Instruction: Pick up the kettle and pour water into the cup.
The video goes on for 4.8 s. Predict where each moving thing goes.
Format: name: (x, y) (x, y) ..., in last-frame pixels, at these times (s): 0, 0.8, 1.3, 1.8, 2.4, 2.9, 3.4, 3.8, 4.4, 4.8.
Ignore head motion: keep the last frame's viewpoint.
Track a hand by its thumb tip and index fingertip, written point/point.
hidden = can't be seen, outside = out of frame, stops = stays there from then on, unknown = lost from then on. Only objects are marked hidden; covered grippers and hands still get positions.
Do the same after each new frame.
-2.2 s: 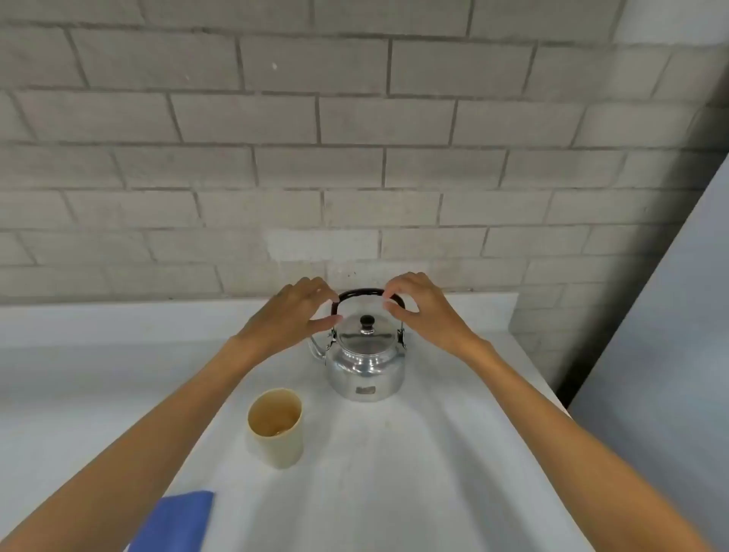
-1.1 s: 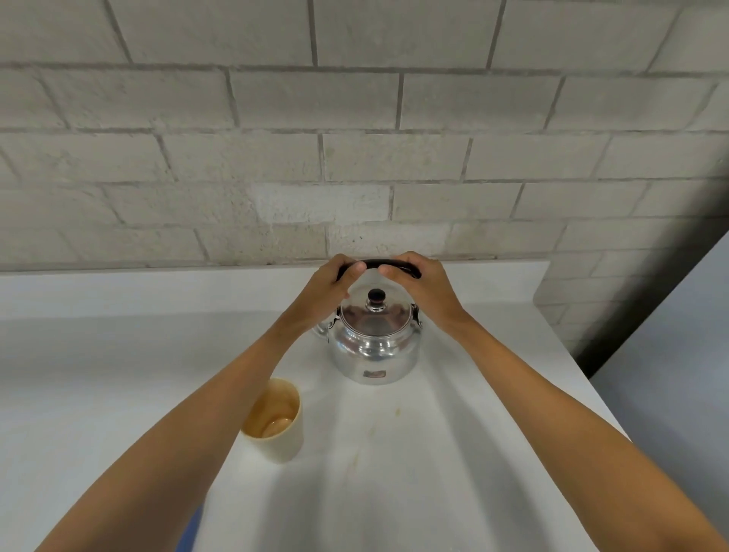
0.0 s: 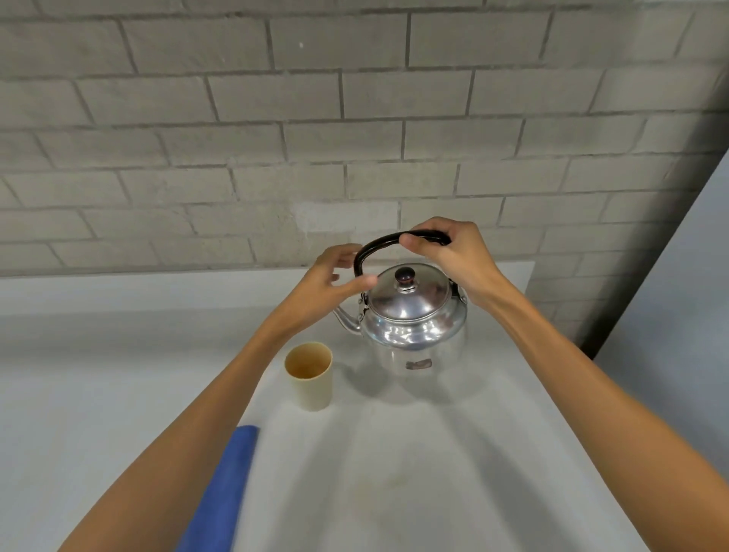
silver kettle with black handle: (412, 323) (403, 362) (408, 354) (416, 346) (425, 343) (426, 338) (429, 338) (430, 338) (425, 341) (408, 352)
left hand: (376, 273)/(364, 249) (321, 402)/(300, 348) (319, 396)/(303, 355) (318, 397)/(303, 356) (319, 397)/(302, 356) (318, 397)/(302, 357) (319, 398)/(303, 356) (318, 399)/(303, 356) (319, 399)/(302, 356) (315, 385)/(283, 336)
right hand: (401, 237)/(404, 236) (372, 287)/(376, 282) (366, 284)/(369, 277) (370, 280)/(372, 271) (373, 276)/(377, 269) (370, 273)/(375, 265) (369, 272)/(374, 263) (368, 272)/(373, 264) (371, 272)/(374, 266) (393, 264)/(395, 259)

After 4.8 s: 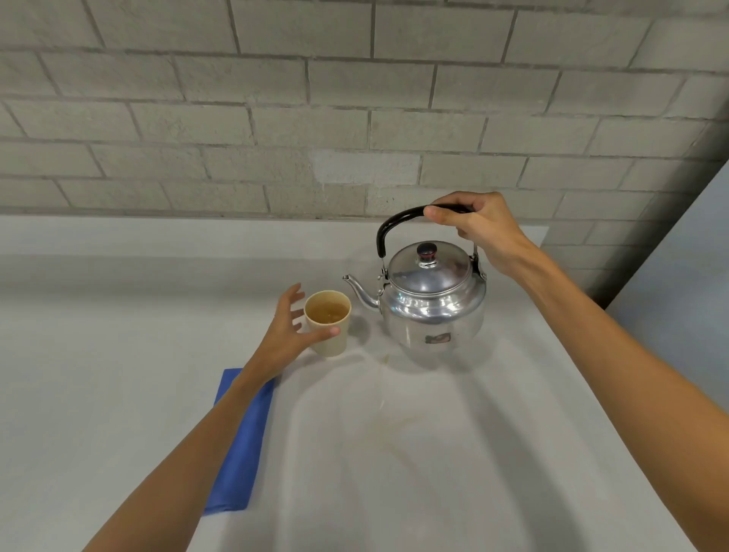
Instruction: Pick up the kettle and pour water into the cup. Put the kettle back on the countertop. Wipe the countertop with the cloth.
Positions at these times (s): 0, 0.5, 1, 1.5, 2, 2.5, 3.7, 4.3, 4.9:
silver kettle with black handle: (432, 299) (433, 290) (420, 289) (411, 280) (408, 268) stops
folded blue cloth: (244, 442) (244, 442) (244, 442) (244, 442) (244, 442) (244, 442) (244, 442) (235, 435) (267, 425)
left hand: (337, 329)/(303, 283) (401, 219)/(389, 187) (417, 219)/(415, 227) (410, 216)/(402, 230) (407, 208)/(399, 220) (411, 215)/(397, 195) (278, 434)/(277, 419) (244, 471)/(189, 446) (283, 460)/(274, 454)
right hand: (424, 212)/(426, 207) (443, 203)/(442, 204) (432, 222)/(430, 220) (422, 220)/(419, 217) (417, 211)/(417, 210) (420, 218)/(428, 196) (299, 402)/(298, 396) (252, 392)/(273, 365) (275, 367)/(281, 363)

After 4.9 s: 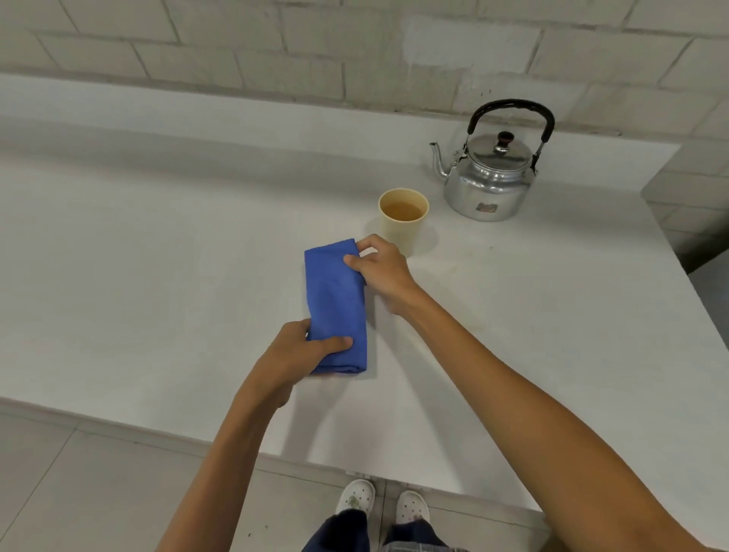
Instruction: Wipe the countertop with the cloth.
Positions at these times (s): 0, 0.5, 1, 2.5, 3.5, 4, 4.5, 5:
folded blue cloth: (337, 306) (399, 338) (400, 367) (532, 310) (510, 388) (403, 333) (476, 367) (374, 330)
left hand: (352, 338)/(343, 333) (398, 348)/(377, 354) (370, 309)/(368, 285) (386, 331)/(372, 294) (385, 330)/(372, 296) (368, 321)/(367, 301) (369, 323)/(369, 305) (370, 357)/(339, 323)
right hand: (346, 256)/(351, 254) (420, 304)/(426, 269) (374, 343)/(379, 308) (515, 286)/(525, 257) (491, 359)/(497, 319) (389, 310)/(400, 278) (457, 337)/(467, 302) (371, 277)/(374, 271)

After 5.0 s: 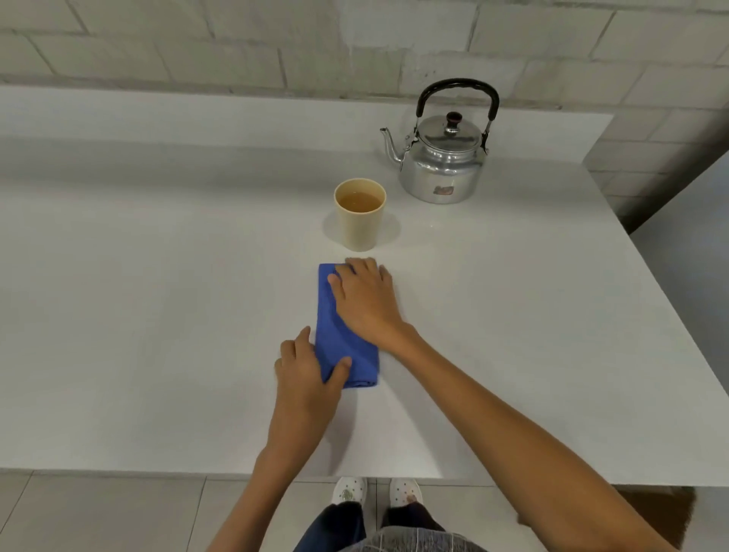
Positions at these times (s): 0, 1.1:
folded blue cloth: (346, 326) (261, 328)
left hand: (344, 357)/(307, 326) (281, 374)/(244, 333)
right hand: (336, 274)/(339, 267) (246, 293)/(242, 267)

